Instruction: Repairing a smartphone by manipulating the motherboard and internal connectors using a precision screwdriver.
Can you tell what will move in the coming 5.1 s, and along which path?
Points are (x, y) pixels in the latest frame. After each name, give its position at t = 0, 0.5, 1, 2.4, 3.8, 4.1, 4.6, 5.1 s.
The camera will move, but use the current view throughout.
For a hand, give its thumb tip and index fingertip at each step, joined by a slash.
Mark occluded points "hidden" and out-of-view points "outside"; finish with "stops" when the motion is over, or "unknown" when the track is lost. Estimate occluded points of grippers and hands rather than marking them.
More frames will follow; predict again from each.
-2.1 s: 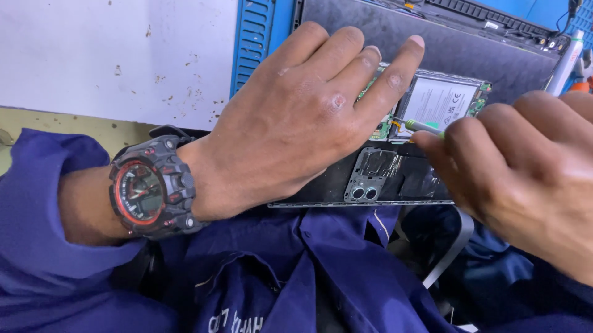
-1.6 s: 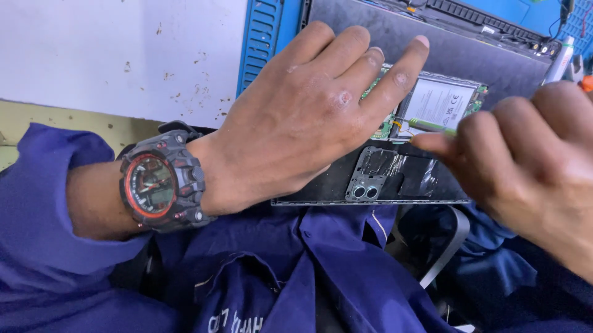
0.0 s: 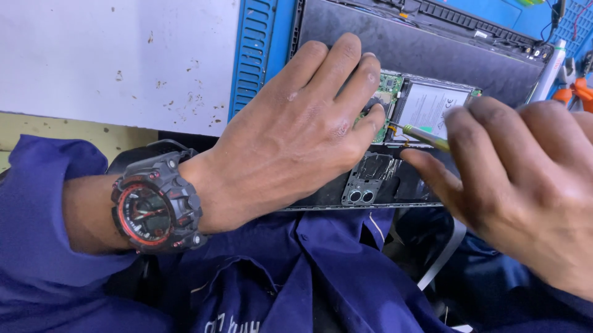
green and silver precision screwdriver: (428, 138) (413, 133) (430, 148) (442, 144) (400, 128) (399, 128) stops
left hand: (364, 101)/(354, 106) (359, 101)/(353, 110) (368, 91)/(357, 121) (301, 66)/(304, 111) (364, 87)/(398, 70) (360, 92)/(396, 69) (354, 96)/(351, 114) (351, 70)/(436, 20)
right hand: (410, 149)/(454, 132) (421, 145)/(431, 142) (449, 167)/(436, 154) (466, 160)/(449, 151) (419, 137)/(412, 135) (400, 137)/(393, 129) (400, 134)/(392, 126) (379, 138)/(455, 159)

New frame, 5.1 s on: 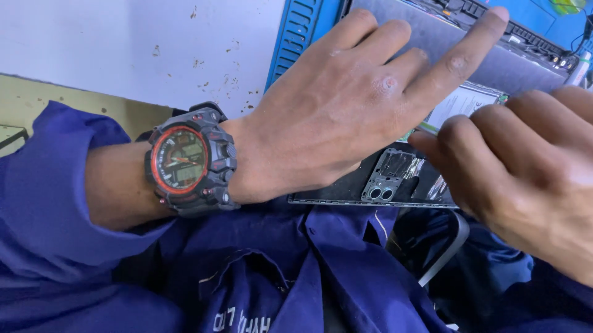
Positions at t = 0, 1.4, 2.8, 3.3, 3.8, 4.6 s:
green and silver precision screwdriver: (428, 129) hidden (431, 133) (436, 124) (472, 123) (540, 243)
left hand: (390, 67)/(495, 21) (412, 59)/(521, 39) (408, 57)/(513, 42) (413, 36)/(529, 11) (367, 19)/outside (411, 145)/(531, 65)
right hand: (411, 138)/(487, 163) (420, 138)/(455, 128) (437, 151)/(440, 142) (458, 140)/(451, 132) (492, 145)/(486, 129) (525, 248)/(547, 245)

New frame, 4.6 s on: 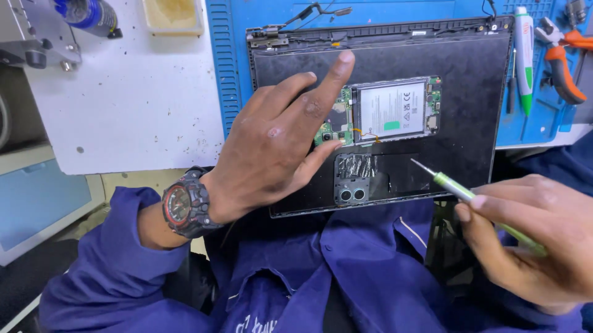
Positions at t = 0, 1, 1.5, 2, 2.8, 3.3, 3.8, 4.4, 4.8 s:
green and silver precision screwdriver: (473, 199) (477, 208) (472, 198) (473, 197) (480, 219) hidden hidden (536, 107) (505, 148)
left hand: (339, 145)/(343, 67) (345, 134)/(339, 67) (346, 128)/(334, 68) (345, 126)/(334, 72) (313, 81)/(313, 34) (303, 76)/(300, 32) (249, 62)/(263, 61) (308, 143)/(319, 130) (324, 147)/(329, 125)
right hand: (465, 208)/(474, 198) (468, 213)/(480, 208) (465, 201)/(470, 199) (466, 201)/(473, 197) (481, 233)/(469, 224) unknown

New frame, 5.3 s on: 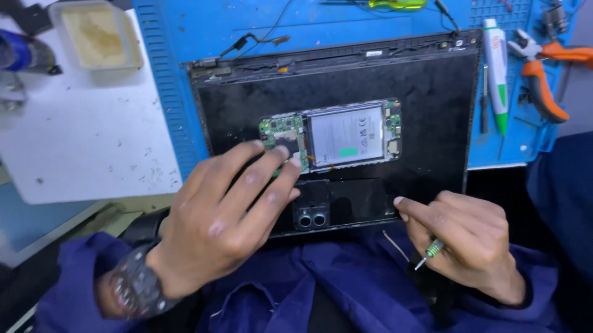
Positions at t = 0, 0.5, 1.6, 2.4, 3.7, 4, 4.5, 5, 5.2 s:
green and silver precision screwdriver: (434, 249) (433, 264) (423, 256) (414, 255) (316, 206) (310, 200) (344, 195) (334, 193) (322, 189)
left hand: (297, 183)/(295, 161) (296, 168)/(295, 135) (286, 165)/(283, 131) (259, 167)/(267, 167) (247, 180)/(258, 153) (245, 178)/(260, 154) (227, 160)/(238, 149) (222, 154)/(232, 147) (218, 155)/(231, 147)
right hand: (407, 209)/(399, 203) (404, 226)/(396, 215) (394, 211)/(385, 209) (382, 222)/(382, 200) (312, 171)/(295, 160) (310, 168)/(290, 159) (332, 158)/(323, 151) (315, 169)/(313, 152) (298, 182)/(305, 151)

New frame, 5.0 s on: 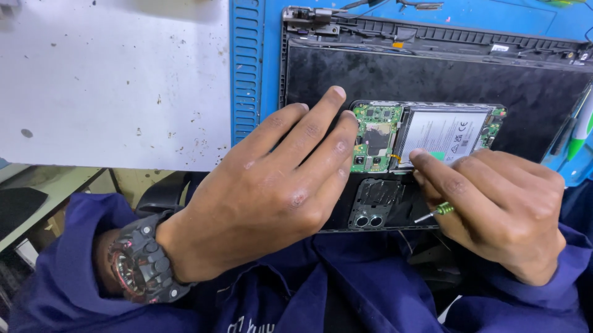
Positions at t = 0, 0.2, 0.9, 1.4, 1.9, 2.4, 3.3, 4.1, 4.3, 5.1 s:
green and silver precision screwdriver: (443, 209) (423, 200) (414, 193) (415, 191) (416, 193) (444, 181) (432, 180) (433, 178) (433, 177) (407, 193)
left hand: (349, 153)/(344, 140) (345, 154)/(343, 140) (354, 169)/(345, 132) (349, 158)/(345, 128) (348, 157)/(344, 135) (356, 164)/(344, 137) (369, 157)/(353, 153) (378, 157)/(363, 114) (377, 151)/(358, 129) (364, 159)/(352, 142)
right hand: (421, 177)/(416, 155) (387, 185)/(403, 151) (388, 178)/(394, 145) (389, 178)/(395, 144) (391, 178)/(398, 147) (409, 166)/(418, 131) (399, 160)/(404, 130) (402, 163)/(406, 127) (401, 160)/(406, 130) (387, 165)/(388, 149)

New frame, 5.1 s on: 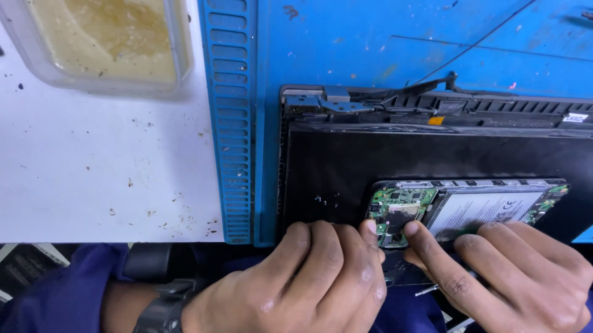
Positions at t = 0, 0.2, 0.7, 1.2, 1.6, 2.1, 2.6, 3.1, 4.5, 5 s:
green and silver precision screwdriver: (431, 290) (429, 288) (431, 288) (459, 271) (459, 270) (463, 277) (470, 276) (463, 274) (453, 261) (454, 261)
left hand: (382, 263)/(367, 230) (385, 238)/(371, 237) (378, 239)/(392, 217) (357, 245)/(372, 212) (357, 235)/(360, 211) (372, 263)/(372, 231) (381, 276)/(377, 241) (380, 275)/(378, 241) (355, 237)/(365, 208) (361, 259)/(372, 225)
right hand: (408, 243)/(411, 224) (411, 243)/(411, 225) (424, 237)/(418, 226) (428, 229)/(437, 205) (424, 235)/(430, 202) (427, 245)/(435, 207) (441, 250)/(441, 206) (444, 256)/(440, 204) (459, 237)/(433, 197) (452, 233)/(434, 199)

